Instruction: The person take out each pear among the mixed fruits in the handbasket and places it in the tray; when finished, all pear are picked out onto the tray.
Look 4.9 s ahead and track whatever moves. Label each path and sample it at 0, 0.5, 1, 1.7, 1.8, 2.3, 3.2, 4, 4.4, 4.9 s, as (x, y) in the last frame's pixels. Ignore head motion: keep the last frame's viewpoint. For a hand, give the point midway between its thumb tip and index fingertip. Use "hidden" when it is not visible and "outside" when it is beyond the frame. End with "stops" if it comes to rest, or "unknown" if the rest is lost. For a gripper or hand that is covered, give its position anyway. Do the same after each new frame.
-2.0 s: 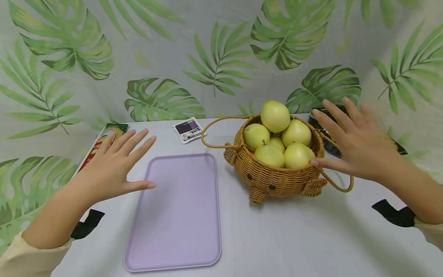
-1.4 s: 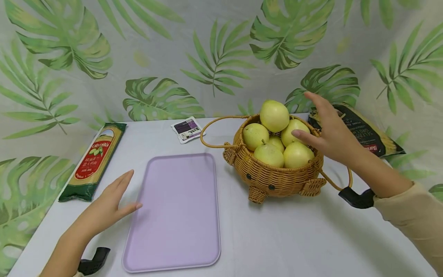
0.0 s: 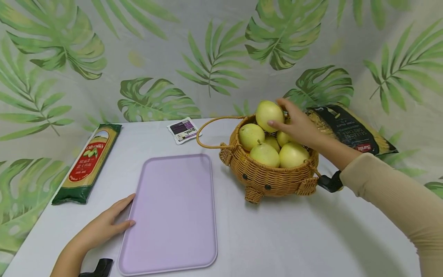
round yellow-green pear: (270, 116) (269, 116) (270, 116) (278, 115) (278, 115) (237, 137) (169, 160) stops
right hand: (274, 110) (271, 111) (271, 113) (283, 111) (283, 111) (242, 136) (172, 157) (171, 155) (171, 154) (195, 155)

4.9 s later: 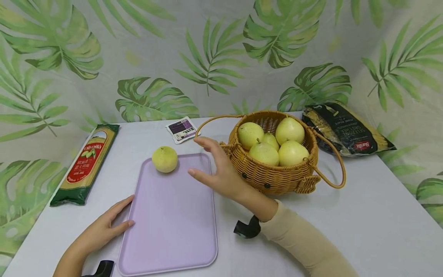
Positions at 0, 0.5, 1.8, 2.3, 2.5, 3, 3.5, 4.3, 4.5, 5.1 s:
round yellow-green pear: (251, 136) (251, 136) (251, 136) (250, 136) (249, 136) (250, 136) (253, 132) (259, 116) (247, 127) (189, 163)
right hand: (195, 154) (248, 131) (248, 125) (245, 129) (245, 130) (245, 130) (249, 123) (262, 108) (252, 118) (191, 156)

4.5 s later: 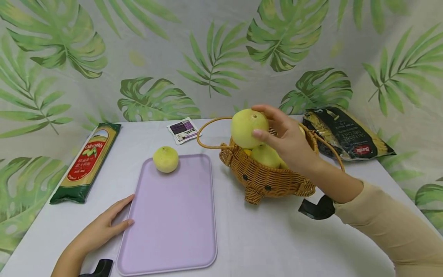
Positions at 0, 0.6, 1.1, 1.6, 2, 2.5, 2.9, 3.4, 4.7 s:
round yellow-green pear: (250, 129) (191, 164) (187, 161) stops
right hand: (255, 120) (193, 156) (187, 153) (186, 151) (186, 149) (180, 153) (189, 158) (256, 143) (263, 146)

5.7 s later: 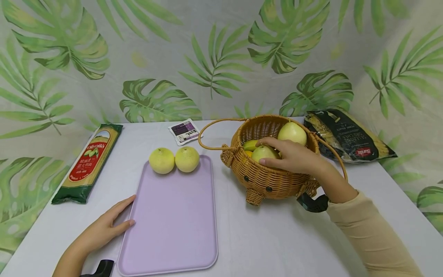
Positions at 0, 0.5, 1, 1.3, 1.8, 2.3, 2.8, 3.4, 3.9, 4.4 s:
yellow-green pear with stem: (266, 157) (266, 151) (263, 146) (245, 151) (184, 179) (166, 183) (164, 188) (162, 184) stops
right hand: (260, 153) (264, 147) (265, 143) (247, 151) (184, 177) (163, 176) (162, 182) (162, 180) (163, 175) (207, 162)

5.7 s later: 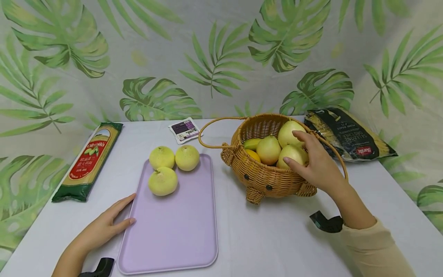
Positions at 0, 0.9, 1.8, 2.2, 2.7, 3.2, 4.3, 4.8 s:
round pale yellow pear: (293, 158) (293, 158) (292, 157) (292, 156) (291, 149) (262, 156) (194, 180) (189, 180)
right hand: (291, 146) (287, 148) (285, 151) (286, 149) (287, 143) (261, 154) (193, 176) (186, 176)

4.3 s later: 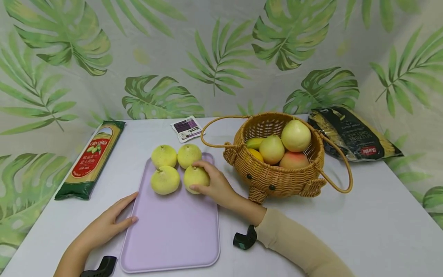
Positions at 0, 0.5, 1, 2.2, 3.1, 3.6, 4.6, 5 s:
right hand: (195, 175) (189, 175) (218, 165) (303, 121) (294, 128) (292, 131) (291, 137) (290, 137)

